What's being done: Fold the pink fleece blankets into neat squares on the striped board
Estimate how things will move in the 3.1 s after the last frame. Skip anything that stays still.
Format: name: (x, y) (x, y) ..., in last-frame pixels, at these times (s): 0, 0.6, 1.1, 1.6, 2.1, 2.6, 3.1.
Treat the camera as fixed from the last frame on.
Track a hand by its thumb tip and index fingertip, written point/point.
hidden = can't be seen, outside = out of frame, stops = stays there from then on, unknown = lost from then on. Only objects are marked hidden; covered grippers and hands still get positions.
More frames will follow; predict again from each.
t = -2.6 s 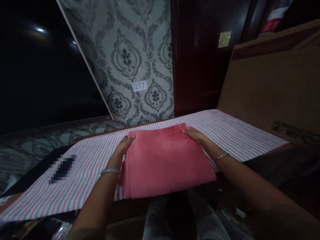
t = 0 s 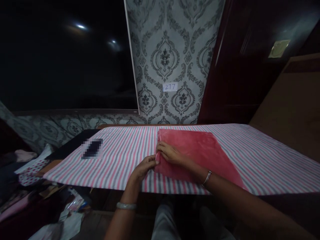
pink fleece blanket: (193, 155) (191, 151) (185, 152) (184, 152) (188, 152) stops
left hand: (161, 162)/(163, 160) (166, 154)/(163, 152) (167, 154)/(165, 150) (158, 148)/(151, 145) (173, 151)/(166, 142) (168, 153)/(164, 144) (163, 175)/(162, 155)
right hand: (162, 152)/(157, 154) (175, 152)/(167, 147) (225, 160)/(223, 154) (224, 160)/(223, 152) (205, 156)/(204, 147) (211, 160)/(208, 150) (227, 183)/(225, 164)

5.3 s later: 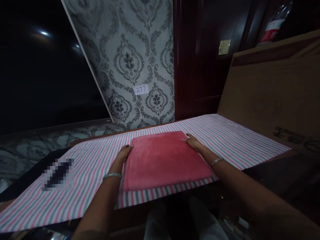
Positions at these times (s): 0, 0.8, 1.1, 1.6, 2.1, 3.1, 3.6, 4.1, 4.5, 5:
left hand: (134, 141)/(129, 139) (148, 141)/(143, 139) (148, 141)/(143, 138) (148, 145)/(144, 140) (145, 163)/(143, 153) (136, 169)/(126, 161) (135, 174)/(123, 162) (140, 188)/(132, 172) (135, 190)/(137, 175) (134, 183)/(132, 169)
right hand: (183, 137)/(184, 131) (165, 140)/(167, 135) (166, 139)/(167, 135) (187, 152)/(188, 144) (187, 161)/(183, 151) (197, 161)/(199, 150) (198, 162)/(202, 148) (201, 171)/(197, 157) (199, 174)/(196, 160) (193, 145)/(190, 141)

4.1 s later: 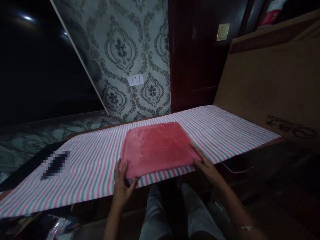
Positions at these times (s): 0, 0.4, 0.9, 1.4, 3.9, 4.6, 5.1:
pink fleece blanket: (157, 148) (157, 148) (155, 144) (155, 133) (158, 163) (158, 160) (163, 158)
left hand: (135, 176)/(127, 161) (130, 177)/(131, 164) (130, 171)/(127, 159) (111, 145)/(106, 139) unknown
right hand: (193, 159)/(190, 146) (191, 161)/(189, 149) (185, 134)/(183, 130) (197, 122)/(196, 118) (159, 131)/(160, 131) (137, 131)/(136, 117) (147, 122)/(149, 121)

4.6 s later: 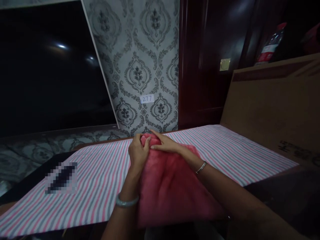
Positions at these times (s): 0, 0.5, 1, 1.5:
pink fleece blanket: (170, 181) (178, 181) (181, 174) (172, 187)
left hand: (147, 138)/(144, 137) (153, 170)/(141, 151) (145, 196)/(138, 174) (140, 135)/(137, 135)
right hand: (151, 148)/(149, 133) (164, 141)/(165, 139) (193, 125)/(190, 119) (195, 126)/(194, 128)

